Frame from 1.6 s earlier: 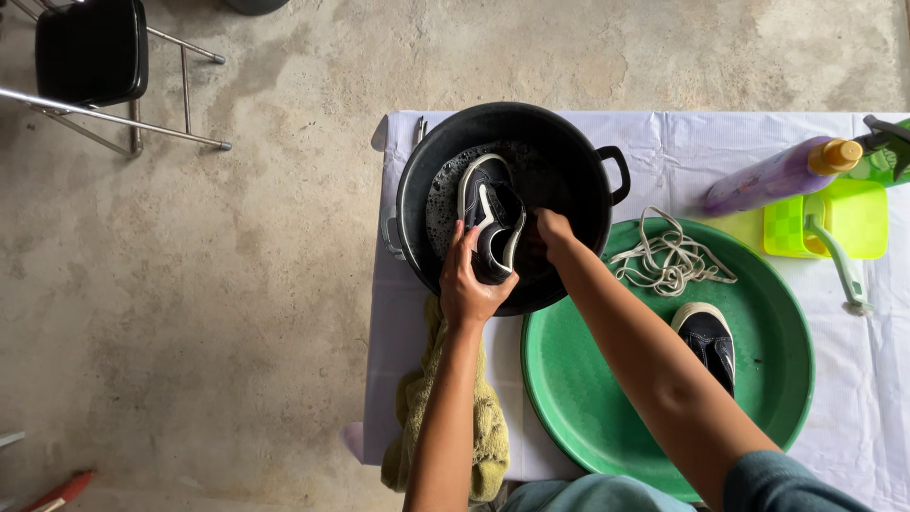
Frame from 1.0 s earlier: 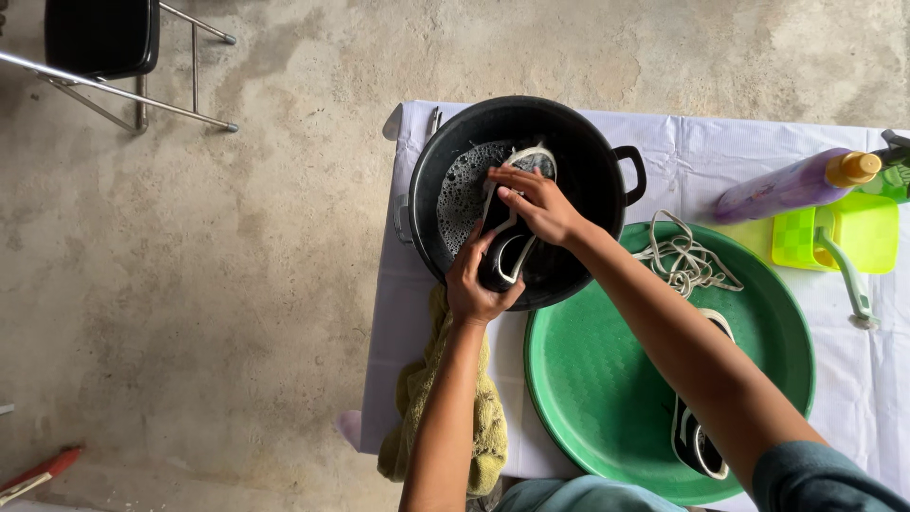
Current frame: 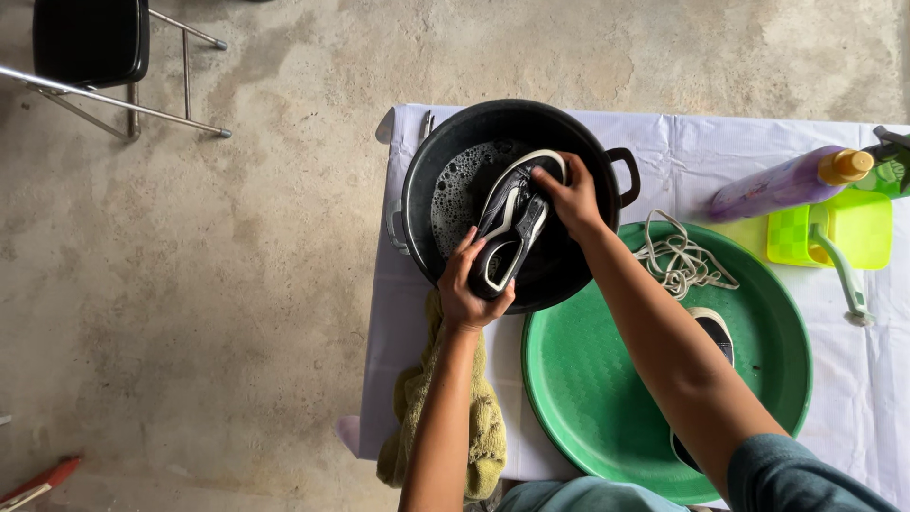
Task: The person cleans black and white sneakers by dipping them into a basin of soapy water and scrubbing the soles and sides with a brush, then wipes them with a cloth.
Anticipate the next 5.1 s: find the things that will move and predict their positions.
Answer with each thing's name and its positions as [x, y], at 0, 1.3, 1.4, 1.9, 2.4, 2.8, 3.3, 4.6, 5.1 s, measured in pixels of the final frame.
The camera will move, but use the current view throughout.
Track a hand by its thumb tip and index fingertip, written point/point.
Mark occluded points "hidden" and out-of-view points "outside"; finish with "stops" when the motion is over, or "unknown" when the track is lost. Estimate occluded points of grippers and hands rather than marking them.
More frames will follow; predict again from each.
black and white sneaker: [516, 222] [512, 228] [514, 227] [514, 229] [515, 213] [512, 215] [496, 210] [499, 201] [507, 199]
left hand: [509, 278]/[479, 238] [519, 281]/[493, 241] [519, 281]/[493, 241] [526, 286]/[498, 241] [506, 230]/[488, 203] [516, 229]/[516, 221] [475, 209]/[489, 216] [490, 213]/[496, 204] [496, 214]/[502, 204]
right hand: [539, 168]/[545, 158] [505, 247]/[483, 220] [507, 245]/[486, 218] [517, 216]/[540, 194] [516, 237]/[535, 182] [545, 206]/[534, 196] [547, 211]/[537, 219] [494, 292]/[506, 225] [487, 263]/[508, 200]

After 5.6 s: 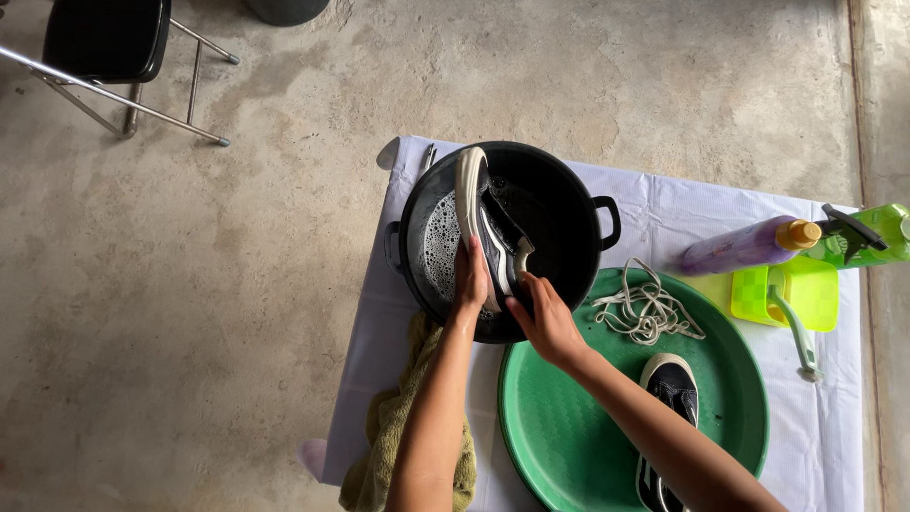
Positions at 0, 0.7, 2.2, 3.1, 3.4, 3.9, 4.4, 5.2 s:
black and white sneaker: [492, 232] [500, 229] [474, 220] [476, 232] [472, 228] [473, 228] [517, 260] [469, 236]
left hand: [472, 239]/[474, 224] [493, 243]/[481, 227] [478, 231]/[464, 227] [472, 238]/[452, 224] [464, 232]/[454, 227] [454, 232]/[454, 215] [533, 298]/[493, 225] [489, 247]/[452, 231]
right hand: [510, 300]/[523, 272] [526, 239]/[514, 267] [475, 274]/[489, 238] [498, 304]/[515, 263] [496, 296]/[508, 267] [510, 303]/[524, 292] [552, 212]/[542, 237] [533, 238]/[523, 244]

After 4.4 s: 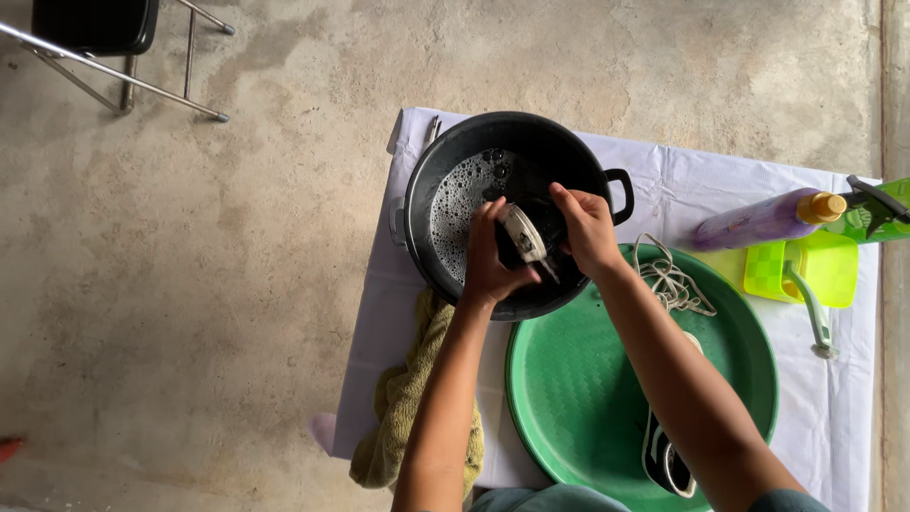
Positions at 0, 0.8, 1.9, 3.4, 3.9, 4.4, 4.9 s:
black and white sneaker: [523, 238] [474, 213] [475, 222] [505, 230] [506, 231] [508, 231] [514, 232]
left hand: [540, 277]/[499, 201] [495, 225]/[457, 209] [475, 227]/[455, 211] [489, 277]/[486, 238] [492, 279]/[490, 237] [492, 282]/[492, 243] [513, 280]/[494, 231]
right hand: [561, 188]/[550, 214] [540, 215]/[530, 221] [501, 247]/[503, 208] [541, 222]/[528, 230] [502, 269]/[509, 220] [508, 281]/[520, 235] [515, 269]/[549, 240]

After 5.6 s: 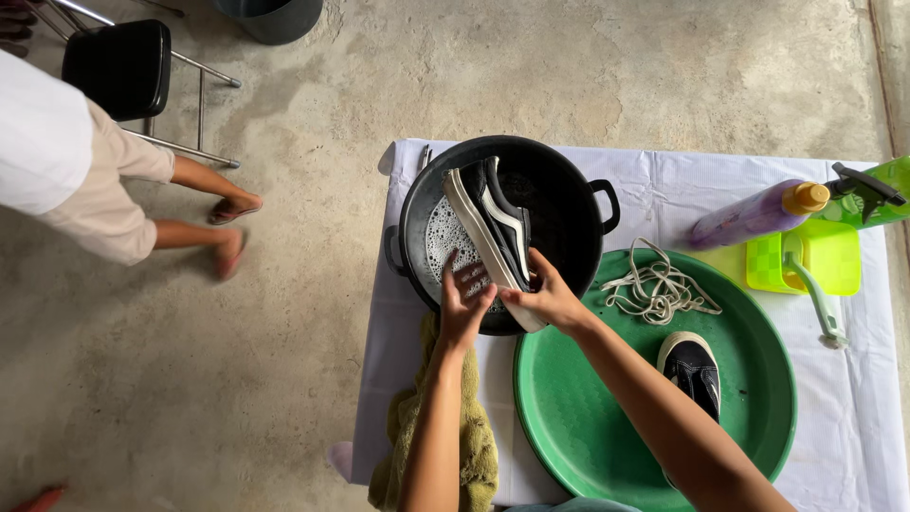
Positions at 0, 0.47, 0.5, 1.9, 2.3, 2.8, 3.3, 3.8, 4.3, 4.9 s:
black and white sneaker: [495, 239] [478, 276] [481, 277] [484, 264] [466, 272] [473, 271] [478, 268] [495, 256] [513, 249] [514, 251]
left hand: [497, 292]/[457, 245] [500, 283]/[464, 249] [500, 282]/[460, 250] [480, 267]/[454, 248] [485, 269]/[440, 251] [501, 282]/[479, 260] [485, 288]/[476, 255] [448, 247]/[419, 221] [467, 242]/[450, 229] [474, 243]/[470, 237]
right hand: [503, 293]/[512, 250] [518, 288]/[512, 245] [520, 282]/[515, 242] [462, 323]/[459, 277] [514, 322]/[520, 279] [507, 299]/[530, 244] [510, 320]/[522, 247] [517, 289]/[555, 231] [534, 283]/[558, 241] [547, 284]/[565, 273]

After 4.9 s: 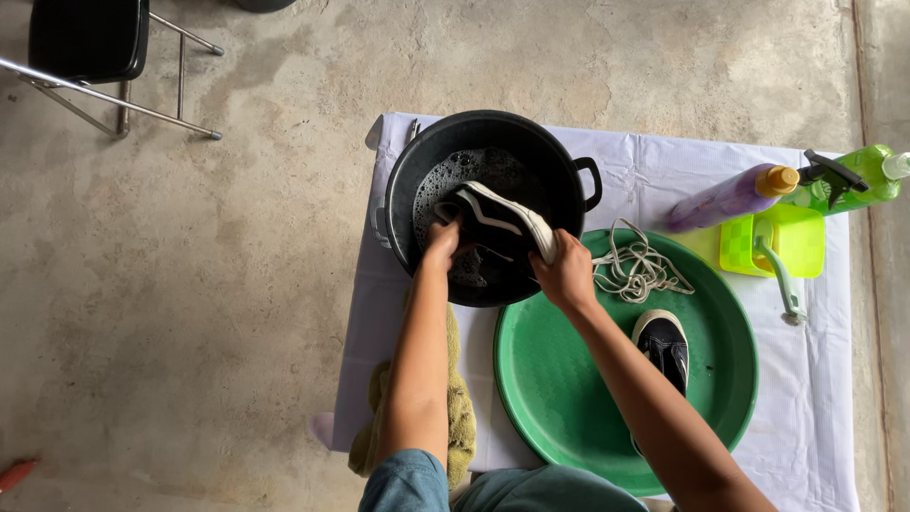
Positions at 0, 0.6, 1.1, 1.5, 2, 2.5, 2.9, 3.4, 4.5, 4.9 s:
black and white sneaker: [500, 228] [496, 222] [495, 219] [492, 222] [504, 223] [532, 229] [539, 213] [538, 218] [533, 225] [535, 225]
left hand: [462, 220]/[458, 215] [475, 229]/[474, 225] [464, 216]/[464, 207] [443, 202]/[430, 198] [441, 202]/[443, 201] [464, 212]/[466, 220] [481, 215]/[486, 205] [469, 225]/[483, 206] [500, 212]/[492, 208] [495, 203]/[488, 220]
right hand: [532, 257]/[549, 247] [523, 258]/[531, 244] [528, 251]/[538, 244] [526, 251]/[535, 245] [536, 241]/[554, 220] [563, 231]/[590, 219] [577, 186]/[599, 177] [573, 192]/[595, 182] [570, 202]/[598, 187] [571, 200]/[597, 186]

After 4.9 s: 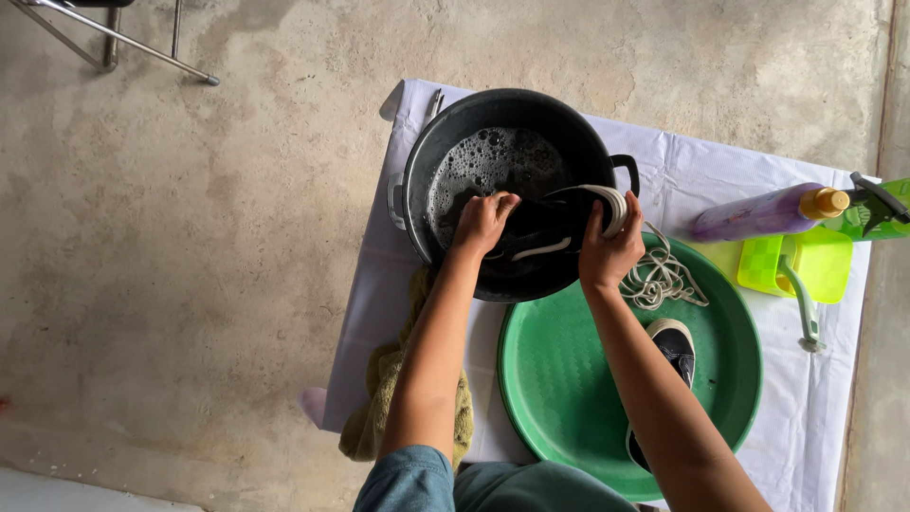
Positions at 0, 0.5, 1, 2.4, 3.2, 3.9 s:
black and white sneaker: [555, 225] [556, 227] [560, 215] [560, 232] [574, 231] [542, 229]
left hand: [513, 195]/[502, 211] [483, 192]/[478, 200] [515, 216]/[514, 200] [506, 208]/[503, 177] [502, 204]/[499, 205] [524, 218]/[501, 178]
right hand: [599, 206]/[629, 194] [605, 208]/[631, 197] [583, 229]/[608, 216] [592, 265]/[620, 254] [615, 263]/[636, 252] [580, 284]/[588, 268]

